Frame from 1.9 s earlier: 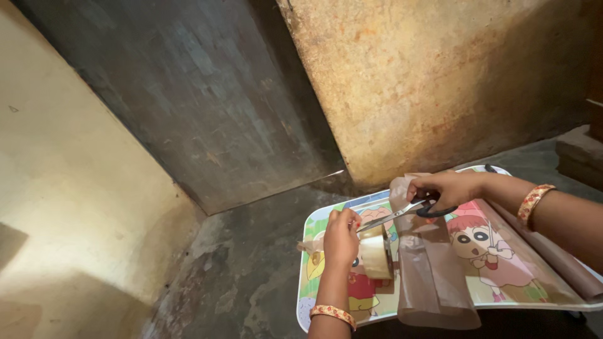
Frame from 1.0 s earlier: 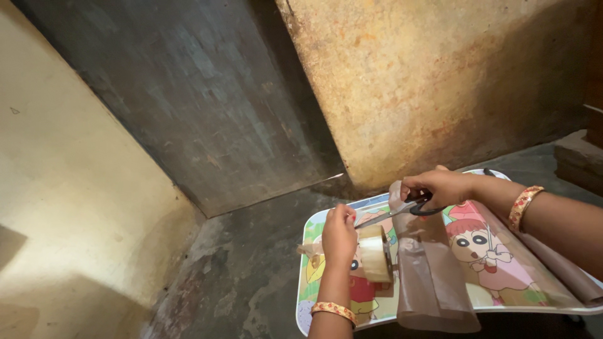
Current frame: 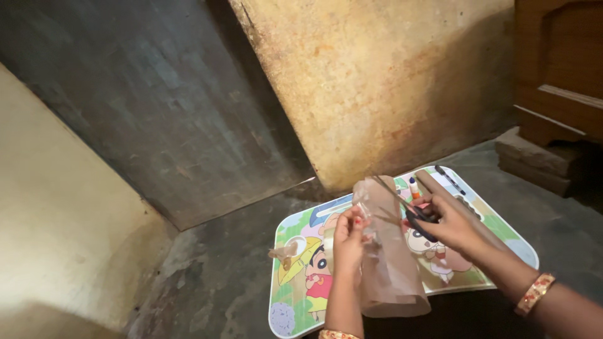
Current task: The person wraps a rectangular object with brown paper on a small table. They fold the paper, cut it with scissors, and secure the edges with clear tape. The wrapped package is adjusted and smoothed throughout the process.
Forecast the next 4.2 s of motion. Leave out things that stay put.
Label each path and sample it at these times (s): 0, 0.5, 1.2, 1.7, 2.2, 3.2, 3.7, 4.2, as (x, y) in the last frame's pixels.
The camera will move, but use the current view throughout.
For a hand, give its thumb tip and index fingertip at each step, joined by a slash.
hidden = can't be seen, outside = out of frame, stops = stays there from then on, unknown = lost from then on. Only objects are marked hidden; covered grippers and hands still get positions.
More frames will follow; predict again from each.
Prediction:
black-handled scissors: (407, 206) (428, 221) (439, 223) (448, 201) stops
piece of clear tape: (366, 226) (393, 228) (421, 222) (424, 204) (429, 198) (427, 197) (431, 193) (433, 198)
left hand: (358, 221)/(359, 213) (384, 229)/(386, 215) (418, 232)/(414, 214) (424, 235)/(422, 202) (426, 229)/(429, 198) (426, 199)/(423, 195) (435, 195)/(431, 189) (429, 200)/(426, 197)
right hand: (412, 220)/(414, 206) (433, 240)/(445, 225) (433, 246)/(442, 233) (437, 203)/(425, 208) (439, 201)/(432, 203) (439, 204)/(429, 201) (442, 204)/(434, 199) (446, 204)/(433, 206)

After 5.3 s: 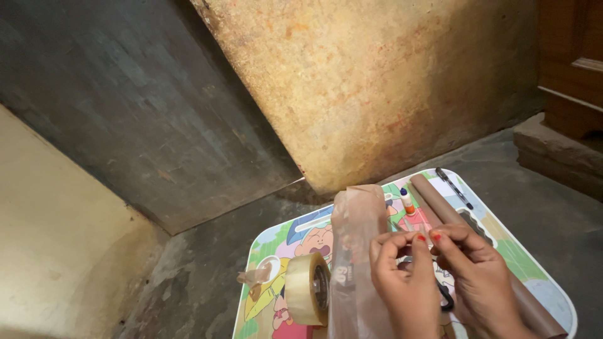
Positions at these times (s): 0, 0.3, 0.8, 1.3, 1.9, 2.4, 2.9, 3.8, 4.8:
brown paper-wrapped package: (359, 264) (359, 264) (359, 264) (359, 264) (359, 264) (359, 264) (359, 264) (359, 264) (372, 278)
piece of clear tape: (427, 233) (426, 237) (422, 240) (406, 236) (408, 237) (397, 247) (388, 284) (355, 248) (358, 252)
left hand: (421, 236)/(417, 235) (412, 240)/(417, 236) (404, 244)/(406, 242) (389, 245)/(391, 242) (388, 248)/(377, 240) (387, 250)/(389, 250) (378, 288)/(375, 282) (349, 249)/(349, 252) (348, 250)/(336, 245)
right hand: (443, 240)/(437, 235) (452, 239)/(444, 240) (446, 244)/(432, 242) (453, 225)/(429, 229) (431, 233)/(426, 231) (414, 249)/(406, 244) (404, 287)/(402, 279) (360, 244)/(364, 239) (363, 251)/(360, 248)

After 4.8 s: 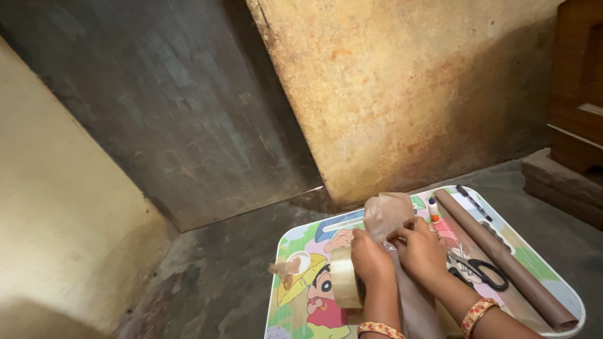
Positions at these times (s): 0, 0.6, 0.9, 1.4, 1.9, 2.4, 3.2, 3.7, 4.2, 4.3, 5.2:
brown paper-wrapped package: (401, 266) (403, 269) (404, 270) (408, 267) (414, 271) stops
roll of clear tape: (347, 278) (347, 278) (347, 278) (347, 278) (347, 278) (347, 278) (347, 254) (347, 257) (352, 259) (349, 261) (345, 278)
piece of clear tape: hidden hidden hidden hidden hidden hidden hidden (356, 239) (370, 236) (380, 236) (396, 251)
left hand: (376, 242)/(365, 237) (381, 261)/(381, 253) (384, 256)/(379, 238) (387, 249)/(384, 242) (396, 258)/(391, 243) (406, 251)/(409, 223) (363, 268)/(330, 237) (358, 261)/(345, 241) (363, 268)/(351, 240) (358, 264)/(348, 239) (388, 253)/(388, 245)
right hand: (394, 242)/(391, 240) (396, 247)/(393, 237) (397, 248)/(393, 238) (415, 249)/(412, 230) (425, 261)/(417, 251) (445, 254)/(438, 241) (363, 258)/(365, 247) (367, 244)/(368, 237) (378, 244)/(375, 233) (388, 234)/(385, 229) (406, 254)/(400, 247)

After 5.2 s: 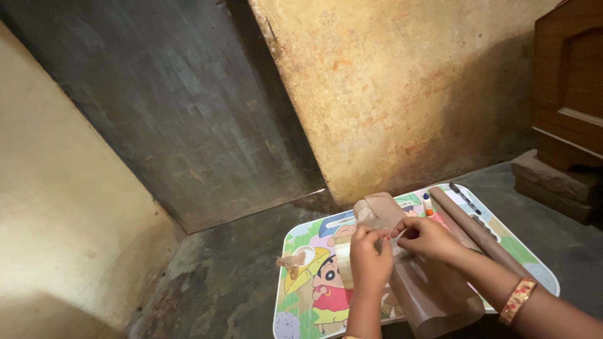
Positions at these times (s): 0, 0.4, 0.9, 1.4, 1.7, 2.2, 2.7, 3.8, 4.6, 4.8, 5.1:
piece of clear tape: (393, 240) (393, 239) (397, 239) (403, 237) (404, 240) (404, 245) (404, 247) (400, 252) (404, 246) stops
left hand: (386, 240)/(385, 233) (384, 230)/(383, 221) (383, 237)/(384, 232) (394, 235)/(391, 232) (395, 243)/(392, 243) (395, 248)/(394, 248) (396, 252)/(396, 252) (393, 265)/(379, 244) (412, 259)/(404, 252) (411, 255)/(407, 256) (412, 253)/(405, 256)
right hand: (402, 244)/(397, 238) (407, 247)/(399, 229) (412, 233)/(414, 229) (411, 231)/(414, 235) (413, 237)/(414, 238) (411, 242)/(410, 237) (409, 245)/(419, 236) (414, 242)/(422, 242) (419, 253)/(412, 248) (420, 255)/(411, 246) (424, 255)/(411, 246)

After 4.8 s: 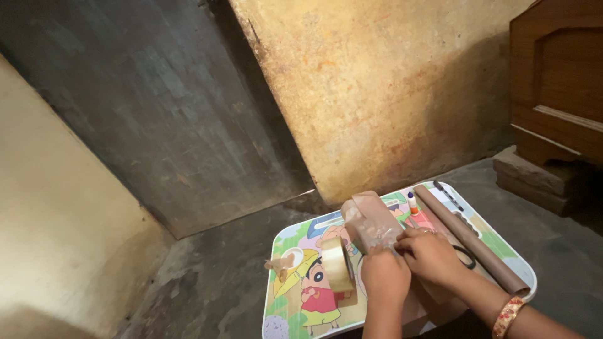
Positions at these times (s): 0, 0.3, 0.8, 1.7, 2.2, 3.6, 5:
brown paper-wrapped package: (398, 256) (401, 256) (403, 257) (395, 257) (393, 249) (388, 243) (384, 230)
left hand: (396, 254)/(392, 255) (397, 253)/(391, 256) (395, 258)/(391, 254) (397, 249)/(391, 245) (390, 241)/(386, 239) (373, 229)/(366, 226) (382, 250)/(357, 234)
right hand: (405, 255)/(396, 246) (408, 254)/(397, 246) (407, 252)/(397, 249) (402, 244)/(403, 241) (401, 241)/(398, 240) (396, 222)/(394, 225) (403, 252)/(397, 212)

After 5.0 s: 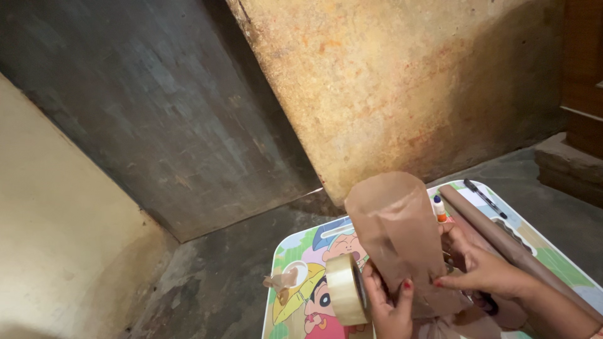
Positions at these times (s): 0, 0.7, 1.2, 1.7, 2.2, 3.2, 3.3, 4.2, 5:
brown paper-wrapped package: (410, 252) (404, 253) (405, 252) (405, 251) (416, 263) (422, 269) (423, 269) (413, 261) (413, 261)
left hand: (408, 281)/(373, 256) (413, 285)/(365, 255) (370, 271)/(366, 253) (390, 248)/(379, 219) (363, 243)/(382, 235) (381, 267)/(384, 259) (387, 271)/(386, 257) (385, 242)/(353, 213) (342, 227)/(326, 193)
right hand: (439, 284)/(426, 226) (433, 293)/(427, 216) (426, 287)/(420, 223) (423, 281)/(424, 210) (419, 242)/(419, 222) (423, 235)/(432, 224) (424, 235)/(431, 223) (456, 237)/(447, 198) (449, 200)/(432, 177)

